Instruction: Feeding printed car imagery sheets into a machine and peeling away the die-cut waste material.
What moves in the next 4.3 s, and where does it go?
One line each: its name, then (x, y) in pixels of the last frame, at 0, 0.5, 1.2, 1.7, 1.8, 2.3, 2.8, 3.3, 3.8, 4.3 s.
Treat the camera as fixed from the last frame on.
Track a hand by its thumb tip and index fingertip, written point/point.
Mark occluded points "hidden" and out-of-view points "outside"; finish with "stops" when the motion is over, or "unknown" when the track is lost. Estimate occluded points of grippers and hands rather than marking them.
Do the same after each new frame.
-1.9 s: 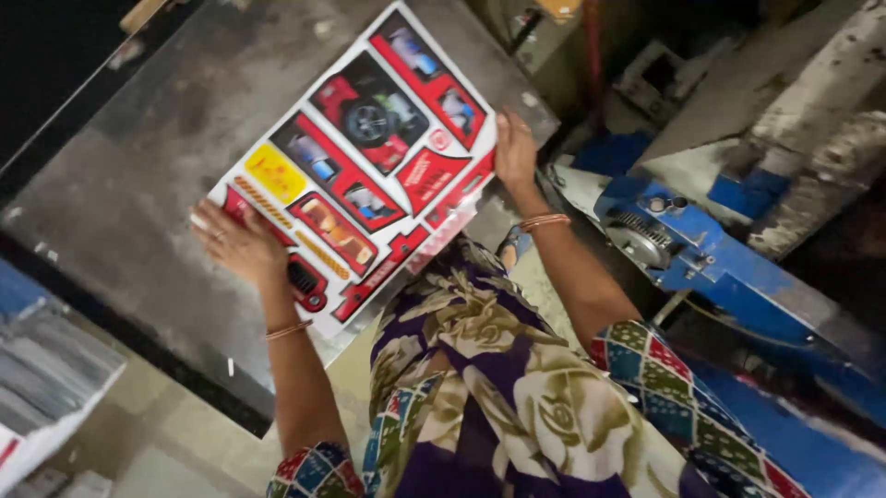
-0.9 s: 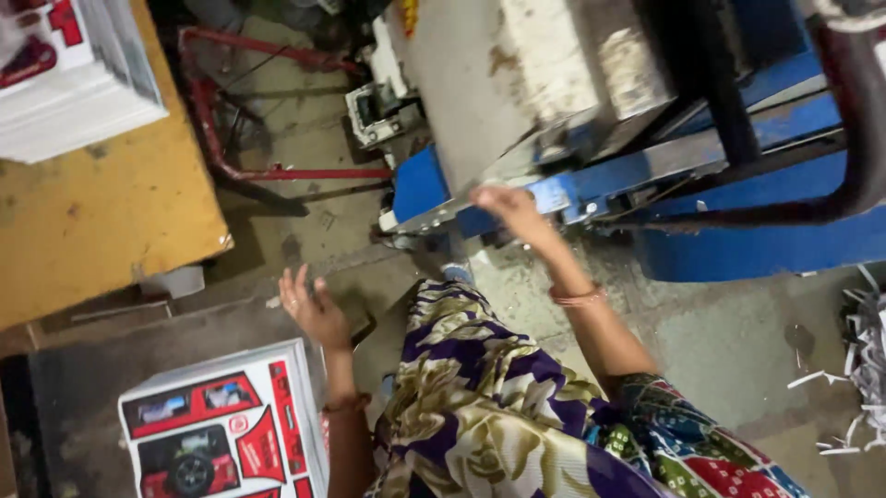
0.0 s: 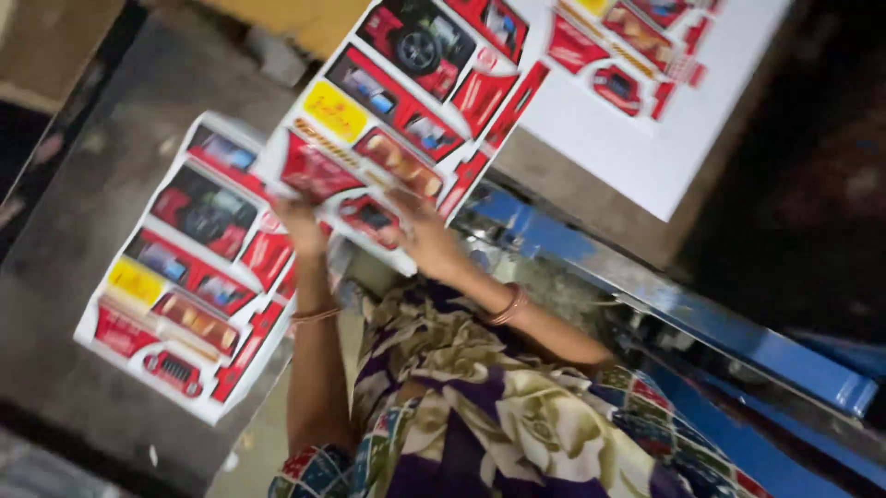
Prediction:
red car sticker sheet: (408, 118) (131, 325) outside stops
red car sticker sheet: hidden hidden hidden hidden hidden (479, 115) (186, 305) (181, 304) (193, 301) (196, 294)
left hand: (304, 191)/(303, 198) (92, 375)/(61, 372) (115, 280)/(93, 278) (358, 198)/(349, 177) (373, 197)/(369, 179) (408, 206)/(401, 187) (123, 371)/(115, 364) (214, 410)/(210, 415) (210, 425)/(214, 411) (222, 418)/(230, 411)
right hand: (383, 238)/(386, 198) (289, 309)/(267, 260) (383, 246)/(384, 213) (836, 205)/(799, 213) outside/(871, 161) (409, 219)/(428, 173) (255, 320)/(243, 301) (212, 369)/(197, 350) (197, 423)/(182, 405) (203, 418)/(186, 400)

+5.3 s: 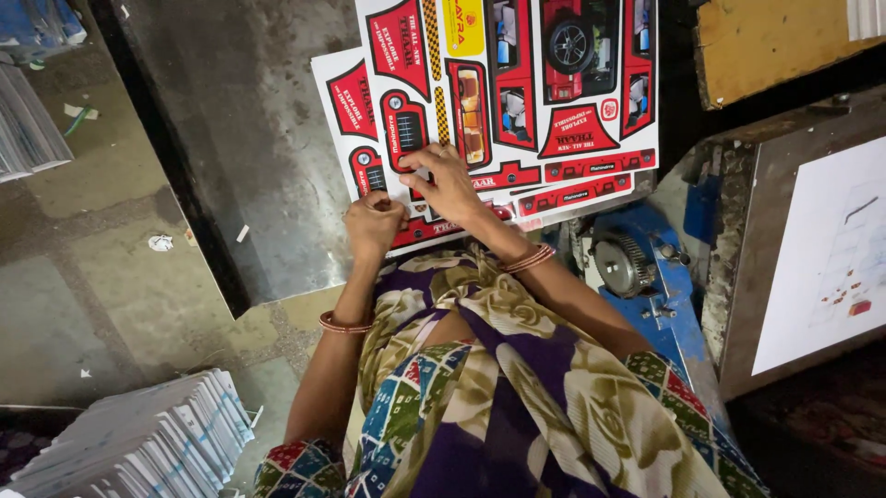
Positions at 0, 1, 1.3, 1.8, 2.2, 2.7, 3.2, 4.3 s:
white die-cut waste strips: hidden (402, 207) (434, 154) (459, 135) (450, 142) (446, 117) (443, 117) (464, 103)
left hand: (398, 201)/(399, 205) (395, 208)/(401, 208) (392, 203)/(396, 206) (403, 172)/(391, 153) (420, 167)/(402, 120) (430, 167)/(402, 111) (430, 156)/(410, 116) (422, 112)/(393, 66)
right hand: (402, 180)/(403, 163) (405, 209)/(407, 202) (460, 156)/(460, 154) (486, 130)/(487, 130) (509, 82)/(502, 88) (438, 120)/(430, 107) (451, 109)/(447, 107) (466, 107)/(471, 110)

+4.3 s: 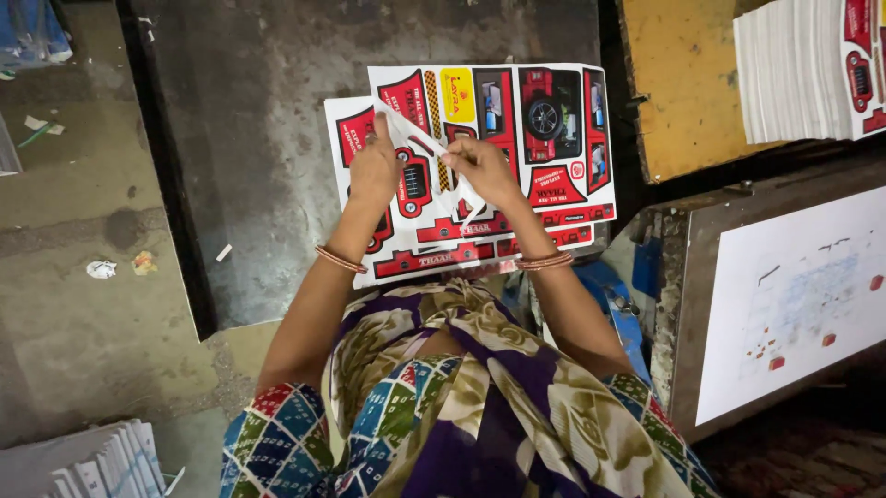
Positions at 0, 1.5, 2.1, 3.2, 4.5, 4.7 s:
white die-cut waste strips: (440, 155) (468, 162) (466, 169) (506, 167) (516, 151) (520, 150)
left hand: (400, 160)/(378, 117) (408, 141)/(379, 84) (425, 204)/(400, 137) (415, 196)/(412, 147) (425, 124)/(438, 110) (421, 132)/(430, 100)
right hand: (442, 158)/(446, 161) (493, 178)/(480, 159) (472, 211)/(480, 162) (525, 195)/(534, 140) (539, 200)/(552, 150) (539, 199)/(552, 152)

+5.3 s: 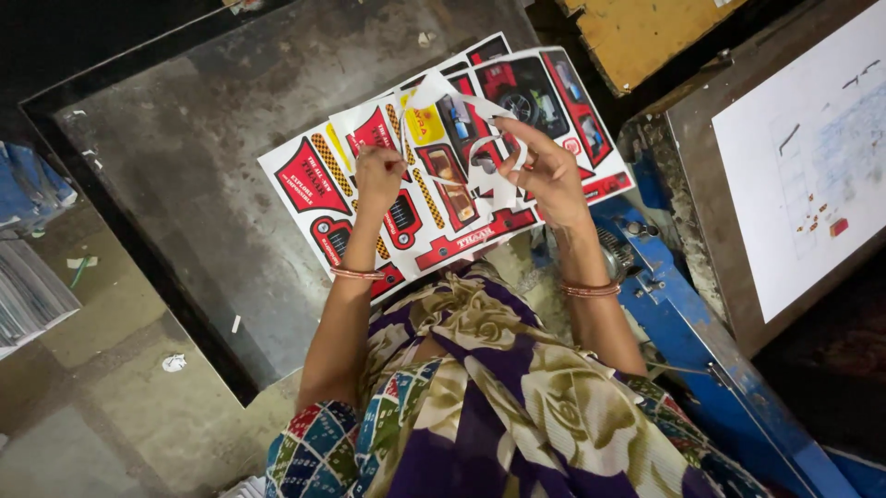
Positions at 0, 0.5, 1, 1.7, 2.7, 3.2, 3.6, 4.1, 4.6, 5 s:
red car sticker sheet: (478, 159) (470, 155) (474, 158) (458, 157) (451, 143) (457, 156) (451, 164) (453, 167) (455, 161) (451, 159)
white die-cut waste strips: (482, 145) (487, 145) (503, 141) (544, 133) (569, 130) (566, 129) (604, 137) (672, 154) (647, 155) (615, 134)
left hand: (403, 164)/(397, 159) (401, 170)/(407, 148) (416, 168)/(400, 134) (420, 186)/(395, 135) (421, 202)/(424, 161) (423, 162)/(409, 120) (437, 172)/(410, 129) (442, 192)/(448, 160) (489, 209)/(456, 168) (494, 208)/(460, 166)
right hand: (508, 179)/(506, 125) (514, 179)/(511, 125) (534, 168)/(539, 109) (579, 158)/(604, 87) (617, 159)/(649, 79) (626, 152)/(651, 75) (663, 169)/(708, 114) (746, 193)/(827, 126) (711, 183)/(774, 118) (655, 144)/(701, 76)

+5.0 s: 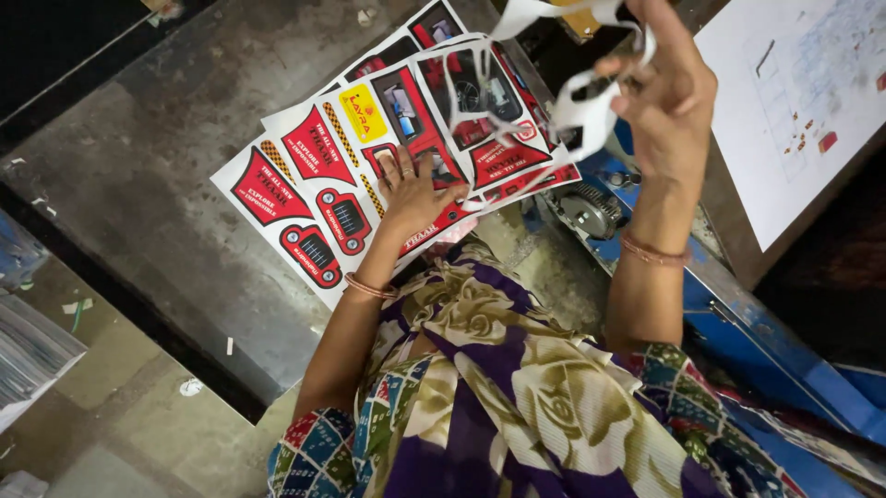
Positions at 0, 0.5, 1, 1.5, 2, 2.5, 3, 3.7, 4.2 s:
red car sticker sheet: (415, 145) (412, 147) (409, 149) (451, 149) (403, 145) (395, 120) (401, 101) (403, 112) (405, 113)
white die-cut waste strips: (568, 97) (466, 77) (381, 73) (375, 76) (369, 91) (425, 72) (472, 83) (614, 71) (678, 54)
left hand: (467, 189)/(427, 151) (471, 193)/(425, 154) (473, 195)/(428, 152) (463, 190)/(446, 167) (459, 174)/(458, 175) (434, 173)/(411, 143) (388, 150)/(394, 139) (410, 190)/(402, 156) (415, 185)/(402, 149)
right hand: (612, 101)/(649, 17) (499, 69)/outside (373, 63)/outside (374, 63)/outside (371, 74)/outside (434, 49)/outside (516, 97)/(528, 9) (678, 67)/outside (803, 27)/(819, 1)

